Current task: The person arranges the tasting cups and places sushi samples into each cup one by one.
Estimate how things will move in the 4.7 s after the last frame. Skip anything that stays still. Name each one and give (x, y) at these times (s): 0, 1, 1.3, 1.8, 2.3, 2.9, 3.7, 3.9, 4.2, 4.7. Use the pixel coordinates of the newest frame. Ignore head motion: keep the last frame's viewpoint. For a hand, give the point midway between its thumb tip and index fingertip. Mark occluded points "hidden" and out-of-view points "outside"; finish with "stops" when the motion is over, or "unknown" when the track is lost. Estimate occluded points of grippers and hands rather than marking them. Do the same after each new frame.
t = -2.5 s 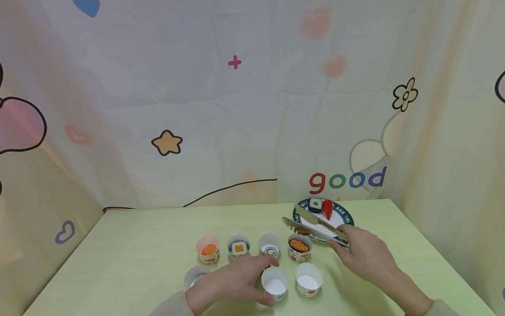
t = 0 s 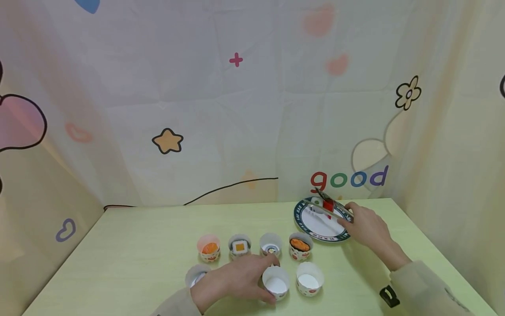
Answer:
metal serving tongs: (333, 210) (330, 209) (331, 212) (334, 217) (335, 217) (336, 219) (335, 221) (334, 222) (331, 223) (331, 226)
sushi roll with green center: (317, 205) (317, 205) (317, 205) (317, 204) (316, 206) (316, 208) (309, 211) (305, 213) (299, 216) (296, 220)
right hand: (339, 211) (337, 215) (338, 218) (341, 220) (342, 222) (344, 224) (341, 226) (340, 226) stops

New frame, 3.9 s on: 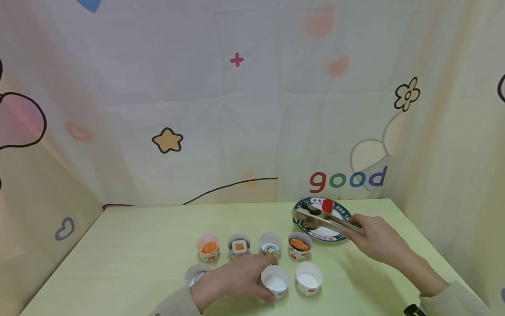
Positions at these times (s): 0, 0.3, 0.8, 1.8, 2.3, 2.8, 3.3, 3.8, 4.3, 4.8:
metal serving tongs: (333, 222) (330, 223) (330, 226) (325, 244) (323, 251) (320, 261) (318, 265) (315, 267) (314, 272) (314, 273)
sushi roll with green center: (304, 213) (298, 216) (295, 219) (288, 240) (285, 251) (281, 261) (279, 266) (277, 268) (276, 271) (275, 273)
right hand: (339, 226) (338, 227) (338, 230) (336, 246) (334, 254) (332, 260) (330, 264) (328, 267) stops

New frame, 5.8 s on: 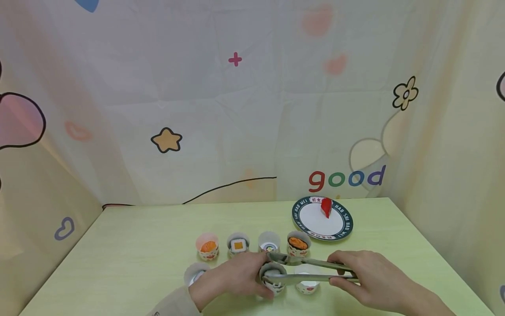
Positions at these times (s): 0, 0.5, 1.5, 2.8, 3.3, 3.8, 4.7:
metal serving tongs: (312, 270) (314, 266) (323, 254) (331, 236) (335, 229) (339, 225) (344, 221)
left hand: (275, 273) (275, 272) (275, 272) (288, 271) (295, 271) (298, 269) (305, 265)
right hand: (323, 266) (327, 263) (334, 254) (340, 242) (343, 235) (346, 231) (351, 228)

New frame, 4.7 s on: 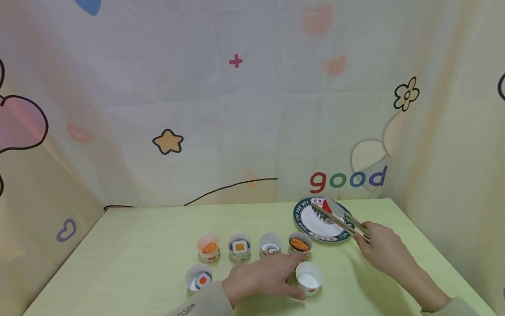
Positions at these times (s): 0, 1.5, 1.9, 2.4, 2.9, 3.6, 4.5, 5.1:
metal serving tongs: (346, 222) (345, 216) (346, 217) (347, 223) (347, 223) (348, 227) (350, 229) (352, 233)
red-topped nigiri sushi: (327, 208) (328, 206) (327, 206) (326, 213) (324, 213) (323, 216) (321, 219) (318, 222)
right hand: (353, 230) (354, 227) (357, 227) (358, 230) (356, 230) (357, 233) (359, 236) (361, 240)

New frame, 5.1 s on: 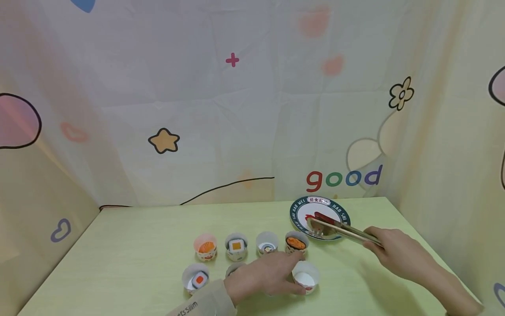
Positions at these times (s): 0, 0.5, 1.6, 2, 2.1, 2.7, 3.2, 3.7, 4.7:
metal serving tongs: (347, 231) (349, 235) (355, 247) (358, 251) (359, 252) (362, 263) (362, 266) (358, 268) (357, 269)
red-topped nigiri sushi: (314, 220) (313, 223) (311, 236) (310, 241) (310, 242) (310, 257) (311, 264) (308, 270) (308, 270)
right hand: (357, 238) (359, 241) (365, 248) (368, 251) (369, 252) (374, 260) (374, 263) (369, 265) (368, 265)

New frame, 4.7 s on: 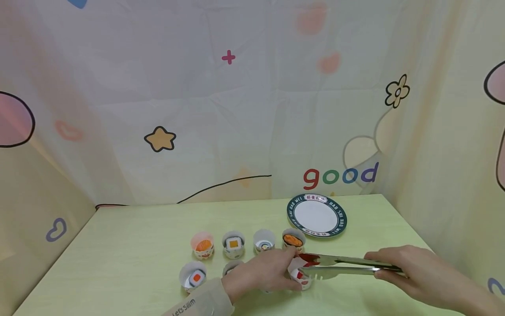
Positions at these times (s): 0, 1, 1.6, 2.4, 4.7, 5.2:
metal serving tongs: (353, 265) (356, 265) (363, 239) (372, 237) (401, 257) (402, 260)
left hand: (301, 266) (301, 265) (302, 265) (301, 264) (283, 256) (278, 255)
right hand: (364, 261) (367, 261) (372, 244) (380, 245) (410, 271) (409, 273)

